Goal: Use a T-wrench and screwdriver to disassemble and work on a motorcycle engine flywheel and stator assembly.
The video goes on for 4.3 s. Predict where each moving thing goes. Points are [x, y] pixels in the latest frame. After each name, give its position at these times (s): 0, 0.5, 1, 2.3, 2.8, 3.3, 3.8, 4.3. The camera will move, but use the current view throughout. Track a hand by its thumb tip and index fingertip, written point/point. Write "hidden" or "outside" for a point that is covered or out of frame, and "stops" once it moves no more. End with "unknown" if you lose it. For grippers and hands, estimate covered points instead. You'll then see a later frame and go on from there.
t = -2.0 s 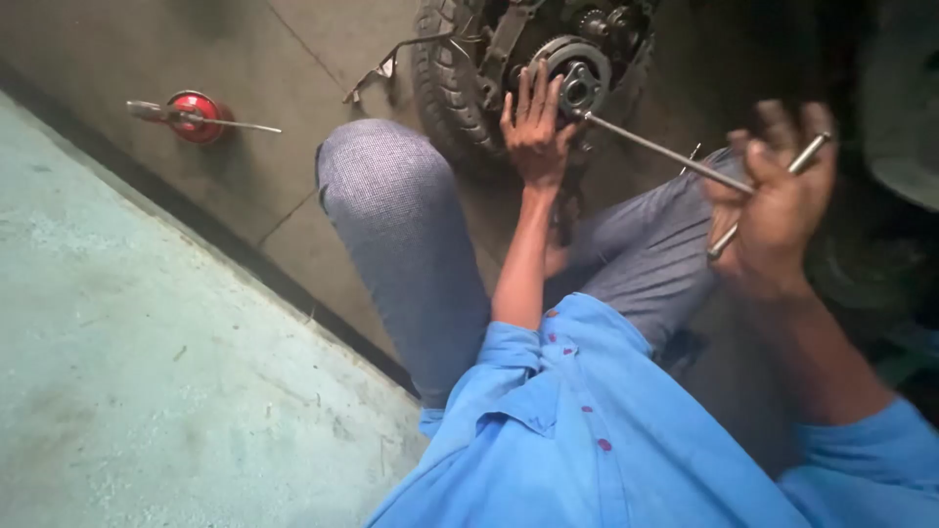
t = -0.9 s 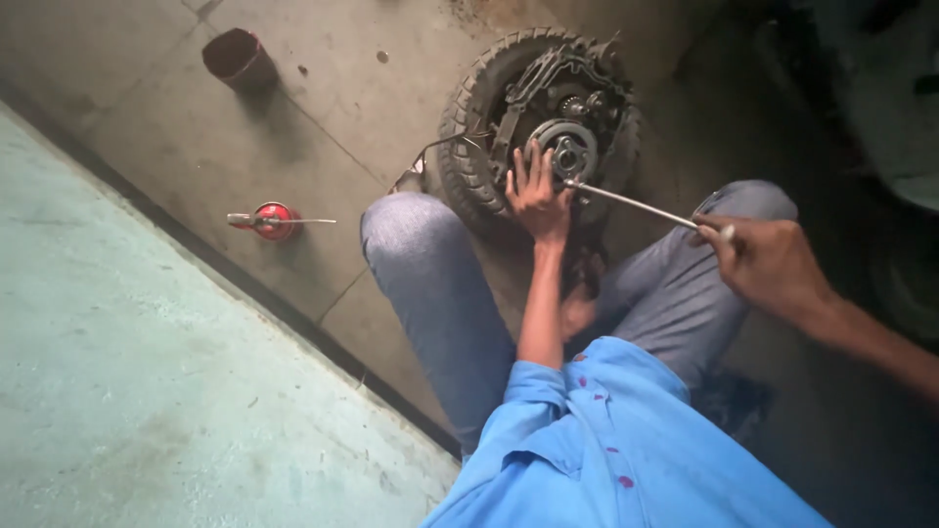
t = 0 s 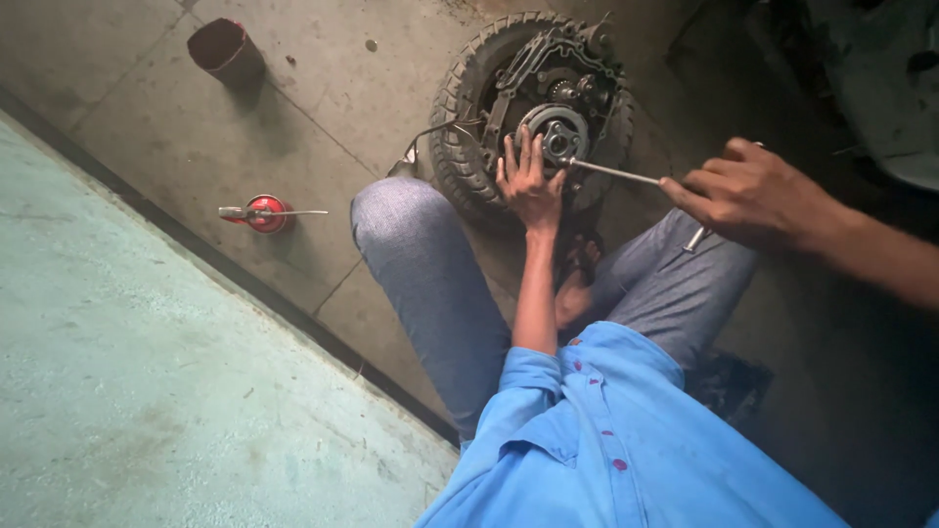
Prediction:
metal T-handle socket wrench: [646, 179] [615, 178] [649, 154] [641, 176] [609, 198] [580, 182] [612, 152] [596, 155]
left hand: [566, 172]/[537, 133] [570, 155]/[540, 119] [572, 153]/[538, 122] [567, 160]/[543, 123] [557, 176]/[541, 135] [554, 168]/[534, 132] [542, 150]/[531, 119] [538, 141]/[528, 108]
right hand: [699, 196]/[661, 182] [663, 219]/[625, 189] [692, 194]/[689, 174] [691, 201]/[649, 179] [629, 232]/[608, 206] [573, 207]/[566, 153] [630, 134]/[711, 59] [636, 179]/[618, 154]

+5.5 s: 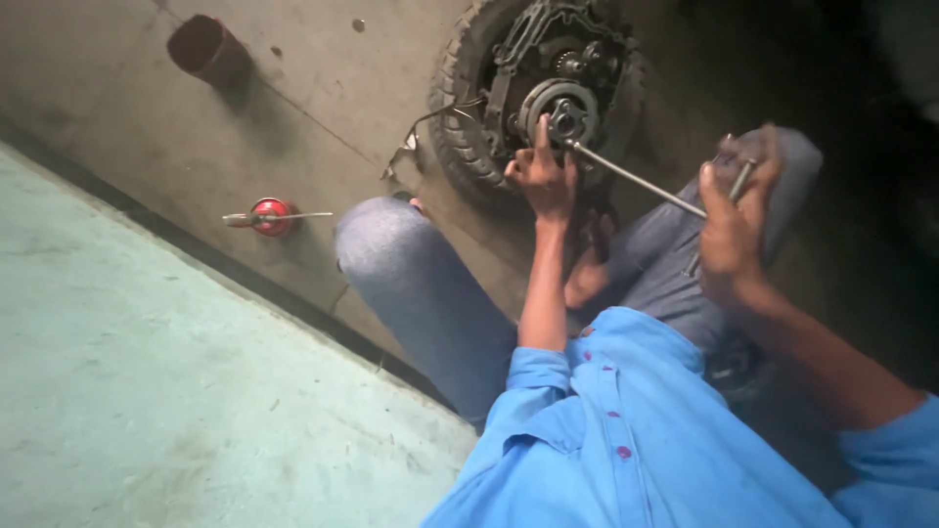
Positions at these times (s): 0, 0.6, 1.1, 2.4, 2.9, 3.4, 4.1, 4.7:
left hand: [571, 149]/[540, 117] [577, 169]/[557, 132] [585, 159]/[557, 121] [583, 170]/[560, 129] [575, 161]/[551, 127] [582, 146]/[546, 117] [587, 147]/[550, 121] [590, 148]/[547, 122]
right hand: [708, 169]/[732, 136] [708, 224]/[664, 200] [716, 226]/[699, 194] [696, 223]/[655, 206] [695, 183]/[686, 188] [669, 225]/[663, 208] [688, 220]/[664, 199] [692, 219]/[669, 199]

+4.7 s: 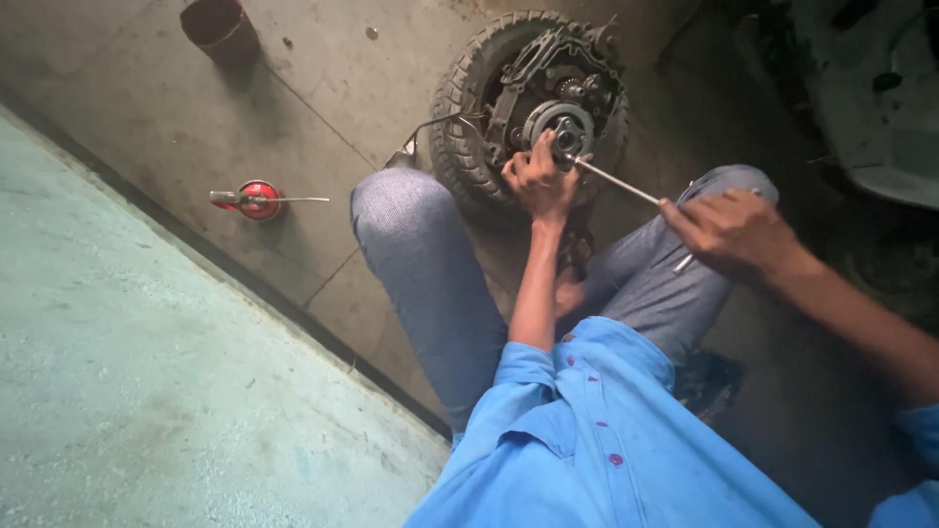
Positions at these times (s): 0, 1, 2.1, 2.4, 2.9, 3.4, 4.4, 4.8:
metal T-handle socket wrench: [648, 198] [653, 180] [631, 189] [629, 212] [662, 182] [636, 175] [645, 164] [647, 171]
left hand: [588, 160]/[548, 132] [571, 161]/[554, 120] [567, 159]/[554, 121] [558, 168]/[555, 125] [572, 160]/[547, 123] [561, 152]/[547, 125] [567, 154]/[557, 138] [566, 158]/[550, 138]
right hand: [690, 226]/[668, 206] [692, 192]/[681, 187] [683, 240]/[646, 198] [660, 243]/[650, 225] [713, 194]/[700, 187] [678, 202]/[668, 186] [717, 196]/[683, 166] [680, 190]/[669, 173]

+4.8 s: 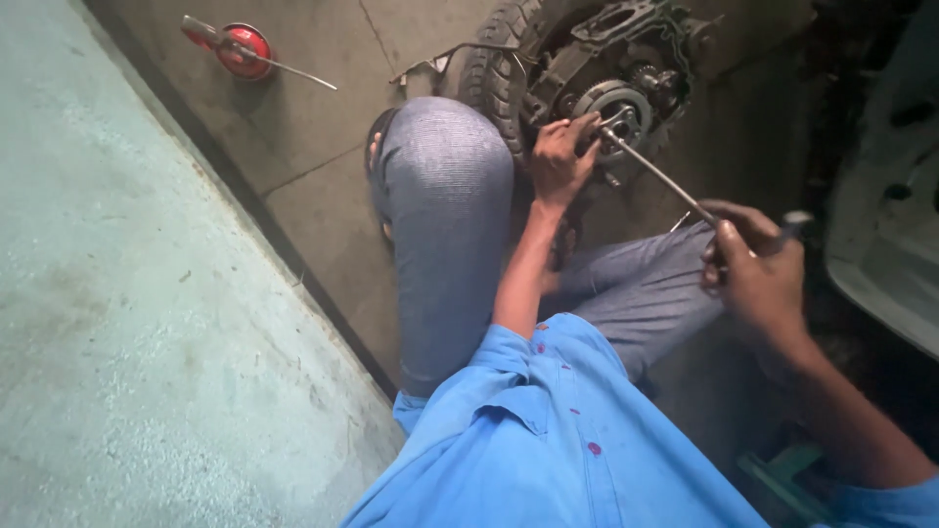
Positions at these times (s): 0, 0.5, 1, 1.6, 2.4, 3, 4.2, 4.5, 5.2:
metal T-handle socket wrench: [685, 197] [694, 174] [689, 150] [697, 151] [690, 151] [679, 166] [665, 172] [671, 164] [667, 172]
left hand: [599, 141]/[595, 112] [693, 184]/[722, 147] [697, 161]/[705, 140] [701, 152]/[703, 144] [680, 159]/[689, 145] [653, 159]/[674, 133] [639, 168]/[663, 147] [636, 170]/[655, 152] [640, 170]/[664, 148]
right hand: [709, 231]/[705, 207] [772, 178]/[773, 149] [745, 210]/[747, 176] [786, 183]/[775, 156] [761, 191]/[768, 157] [728, 193]/[747, 196] [694, 184]/[700, 225] [771, 188]/[763, 142] [690, 212]/[714, 232]

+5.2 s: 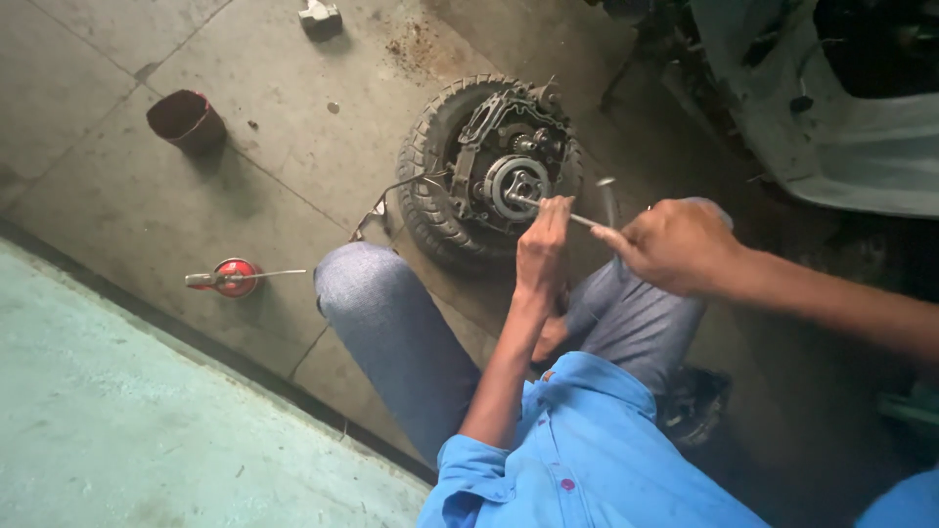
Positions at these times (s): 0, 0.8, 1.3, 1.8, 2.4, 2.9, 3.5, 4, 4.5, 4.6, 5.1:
metal T-handle socket wrench: [578, 219] [577, 214] [567, 223] [572, 223] [574, 220] [580, 225] [571, 222] [572, 225] [557, 199] [552, 185] [557, 171]
left hand: [561, 223]/[567, 198] [559, 220]/[565, 199] [550, 223]/[555, 202] [547, 227]/[554, 204] [549, 221]/[557, 201] [551, 219]/[559, 200] [544, 224]/[553, 202] [538, 220]/[546, 198] [544, 202]/[552, 193] [536, 192]/[544, 170] [547, 191]/[551, 168]
right hand: [608, 246]/[641, 247] [648, 232]/[611, 213] [634, 218]/[599, 199] [644, 226]/[607, 209] [638, 232]/[624, 202] [648, 241]/[638, 211] [616, 250]/[651, 241] [625, 245]/[615, 220] [604, 229]/[582, 194] [595, 210]/[580, 169] [568, 205]/[534, 136]

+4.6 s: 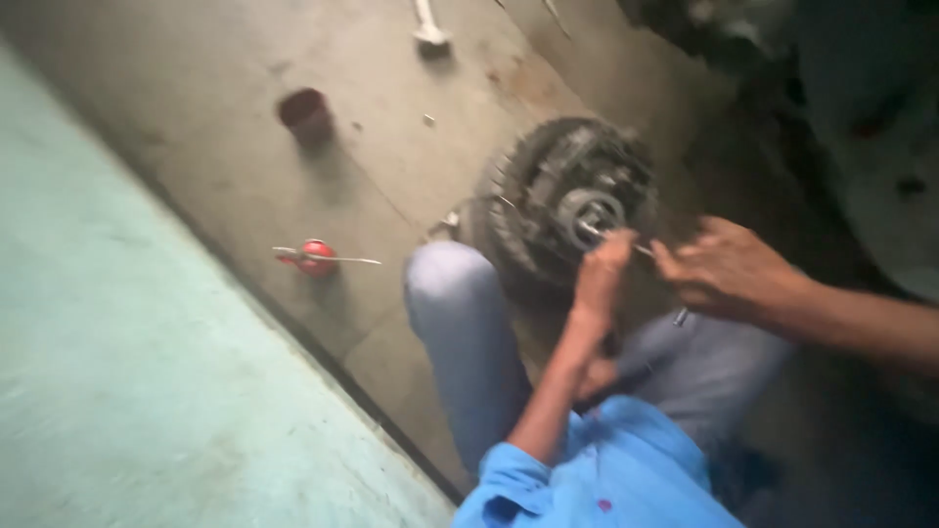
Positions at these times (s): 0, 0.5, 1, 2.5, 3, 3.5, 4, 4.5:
metal T-handle socket wrench: [640, 248] [648, 235] [659, 249] [643, 255] [646, 299] [653, 244] [639, 237] [655, 217]
left hand: [621, 253]/[634, 234] [634, 253]/[642, 233] [626, 246]/[638, 226] [622, 265]/[636, 240] [625, 277]/[636, 248] [636, 235]/[645, 215] [633, 249]/[639, 223] [633, 223]/[623, 215]
right hand: [680, 277]/[672, 237] [654, 267]/[634, 199] [701, 285]/[663, 263] [700, 277]/[662, 254] [648, 331]/[636, 275] [707, 222]/[707, 190] [708, 238]/[706, 197] [810, 292]/[837, 293]

